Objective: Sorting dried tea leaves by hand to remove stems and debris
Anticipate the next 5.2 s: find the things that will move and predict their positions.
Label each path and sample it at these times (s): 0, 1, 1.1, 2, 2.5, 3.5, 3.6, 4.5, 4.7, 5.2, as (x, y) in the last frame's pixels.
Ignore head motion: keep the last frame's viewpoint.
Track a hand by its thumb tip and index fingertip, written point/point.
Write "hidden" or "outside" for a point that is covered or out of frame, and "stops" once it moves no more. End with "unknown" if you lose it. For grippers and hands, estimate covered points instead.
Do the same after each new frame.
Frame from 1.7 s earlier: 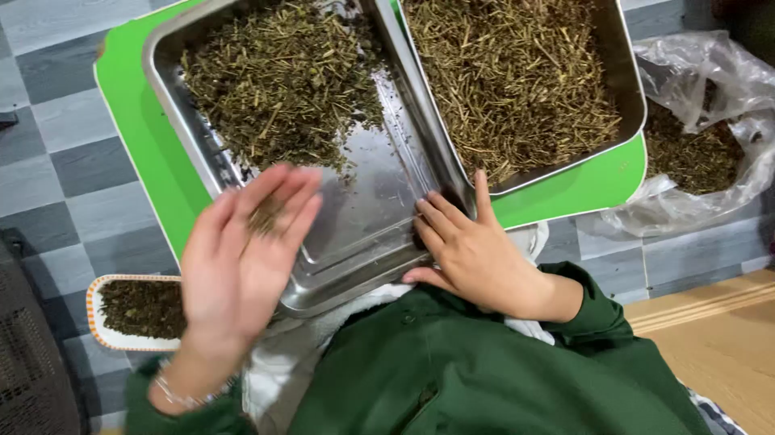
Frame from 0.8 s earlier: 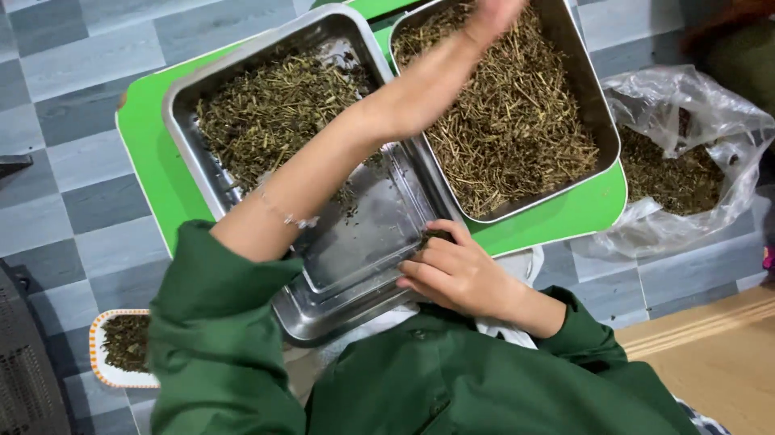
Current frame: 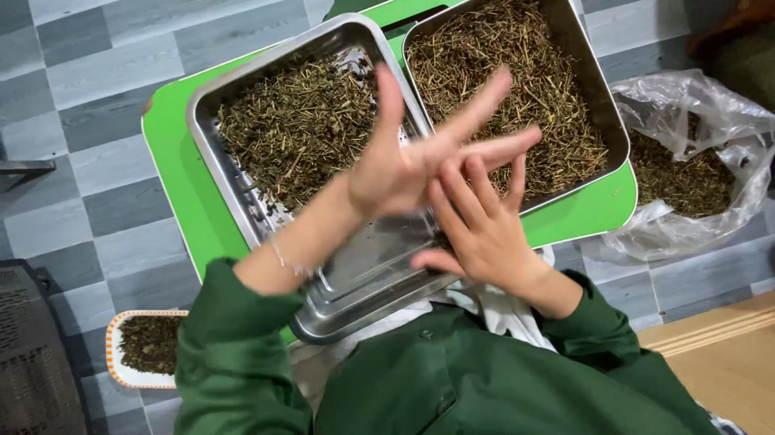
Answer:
small clump of dried tea leaves: hidden hidden hidden (328, 189) (331, 200) (334, 254) (337, 249) (332, 258) (329, 252) (333, 246)
left hand: (381, 75)/(510, 70) (129, 145)/(290, 152) (52, 253)/(147, 290) (229, 325)/(261, 328) (244, 313)/(272, 314) (259, 305)/(287, 303) (260, 302)/(289, 297) (342, 244)/(344, 219) (332, 236)/(336, 215) (335, 234)/(340, 219)
right hand: (411, 270)/(430, 179) (584, 148)/(608, 110) (539, 158)/(557, 123) (360, 258)/(344, 205) (360, 257)/(345, 217) (375, 271)/(351, 228) (376, 273)/(352, 221) (374, 285)/(351, 221) (371, 269)/(351, 215) (375, 235)/(374, 231)

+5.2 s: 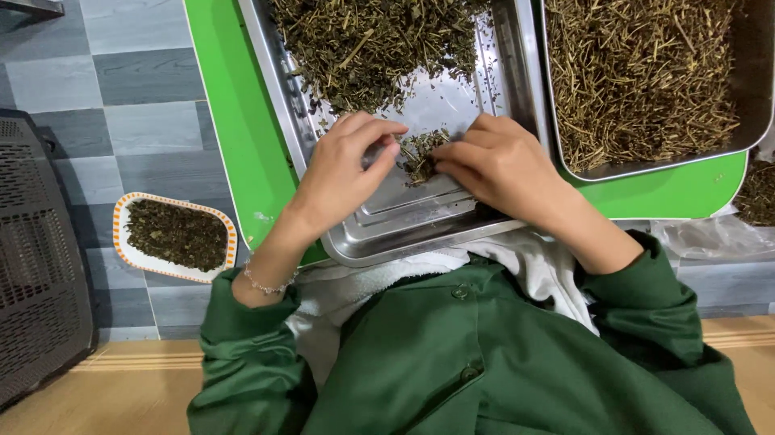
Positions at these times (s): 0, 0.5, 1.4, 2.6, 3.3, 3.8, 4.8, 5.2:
few short thin tea stems: hidden hidden (347, 206) (353, 209) (378, 219) (372, 218) (372, 214) (382, 216)
left hand: (395, 149)/(405, 133) (327, 154)/(346, 160) (318, 158)/(349, 131) (337, 160)/(366, 146) (374, 168)/(413, 150) (369, 170)/(393, 164) (364, 170)/(389, 164) (380, 165)/(421, 154)
right hand: (437, 161)/(438, 156) (411, 176)/(429, 177) (434, 171)/(433, 159) (436, 143)/(439, 139) (399, 189)/(383, 181) (467, 127)/(457, 119) (457, 134)/(459, 132) (422, 190)/(430, 170)

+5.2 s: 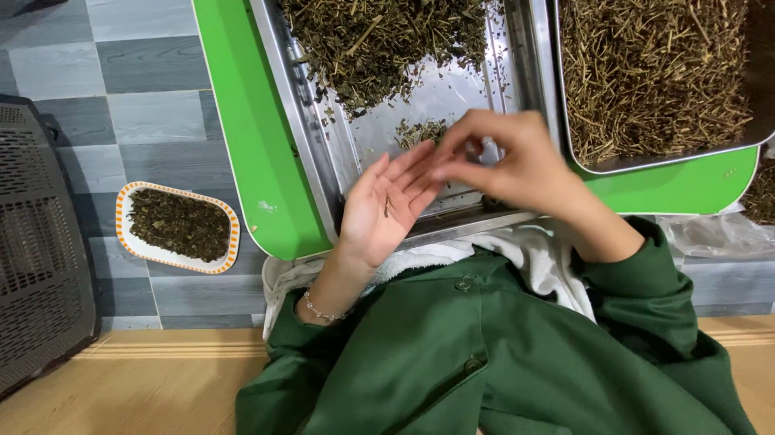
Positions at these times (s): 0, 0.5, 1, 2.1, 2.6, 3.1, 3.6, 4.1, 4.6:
few short thin tea stems: (387, 207) (367, 203) stops
left hand: (386, 155)/(428, 144) (351, 158)/(376, 141) (350, 162)/(372, 152) (352, 160)/(378, 141) (351, 161)/(378, 142) (355, 160)/(383, 136) (346, 161)/(366, 141) (373, 158)/(390, 137) (346, 164)/(379, 143)
right hand: (430, 179)/(438, 158) (460, 182)/(456, 167) (438, 165)/(446, 159) (426, 130)/(416, 121) (431, 127)/(434, 123) (425, 127)/(414, 122) (419, 133)/(427, 127) (410, 156)/(420, 152) (429, 139)/(430, 125)

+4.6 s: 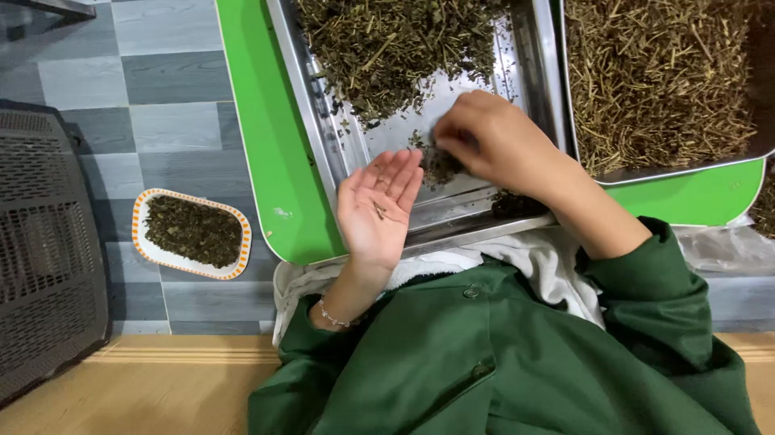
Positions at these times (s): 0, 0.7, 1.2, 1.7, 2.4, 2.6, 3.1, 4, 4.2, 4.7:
few short thin tea stems: (379, 209) (380, 208) (374, 209) (376, 209) (393, 203) stops
left hand: (358, 171)/(390, 152) (360, 163)/(389, 150) (352, 172)/(374, 164) (355, 172)/(376, 166) (379, 164)/(411, 146) (380, 165)/(414, 147) (382, 164)/(417, 146) stops
right hand: (438, 148)/(440, 134) (433, 158)/(436, 152) (423, 148)/(417, 151) (434, 152)/(439, 143) (414, 178)/(420, 174) (416, 179)/(419, 173) (418, 179)/(421, 171) (423, 184)/(424, 174) (425, 183)/(428, 179) (423, 170)/(424, 168)

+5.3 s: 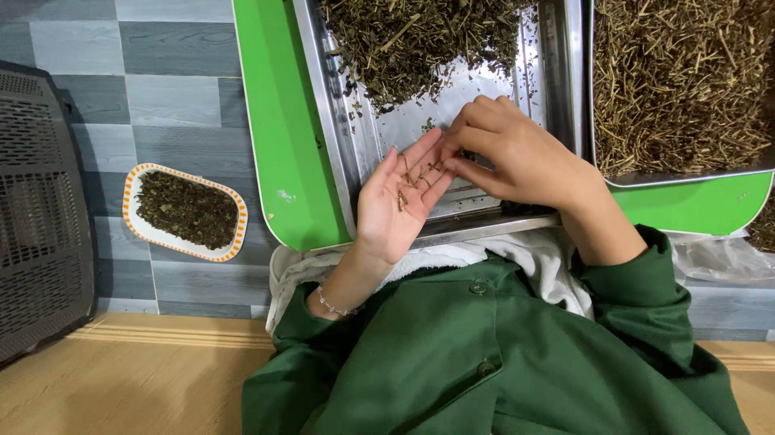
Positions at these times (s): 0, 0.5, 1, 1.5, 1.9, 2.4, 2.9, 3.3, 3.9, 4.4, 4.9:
few short thin tea stems: (407, 191) (407, 195) (406, 192) (394, 184) (382, 183) (385, 178) (395, 184) stops
left hand: (392, 150)/(434, 133) (395, 149)/(437, 138) (397, 150)/(436, 142) (373, 154)/(402, 145) (368, 153)/(390, 139) (375, 147)/(401, 124) (388, 150)/(415, 131) (381, 146)/(407, 129) (374, 152)/(402, 136) stops
right hand: (445, 163)/(449, 165) (430, 175)/(432, 178) (441, 172)/(445, 170) (468, 154)/(470, 146) (475, 165)/(475, 154) (453, 199)/(458, 190) (492, 282)/(489, 280) (538, 265)/(553, 289) (477, 176)/(474, 163) (471, 159)/(480, 155) (464, 176)/(468, 169)

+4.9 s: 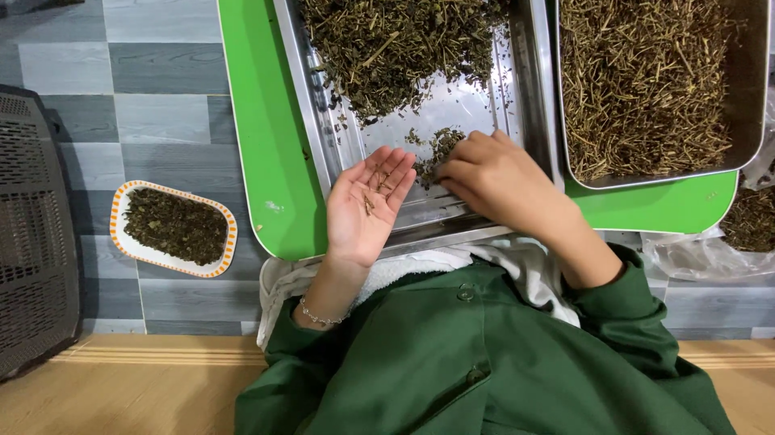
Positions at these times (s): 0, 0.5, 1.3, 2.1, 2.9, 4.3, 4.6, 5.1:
few short thin tea stems: (374, 195) (374, 195) (375, 196) (402, 203) (411, 208) (376, 201) stops
left hand: (361, 165)/(387, 149) (360, 165)/(387, 149) (362, 165)/(389, 149) (398, 172)/(429, 156) (393, 171)/(439, 158) (357, 164)/(392, 149) (362, 164)/(398, 147) (359, 162)/(397, 143)
right hand: (446, 184)/(449, 178) (456, 168)/(455, 158) (437, 173)/(442, 170) (429, 189)/(420, 183) (444, 177)/(446, 181) (436, 175)/(442, 174) (446, 164)/(452, 156) (432, 172)/(429, 166)

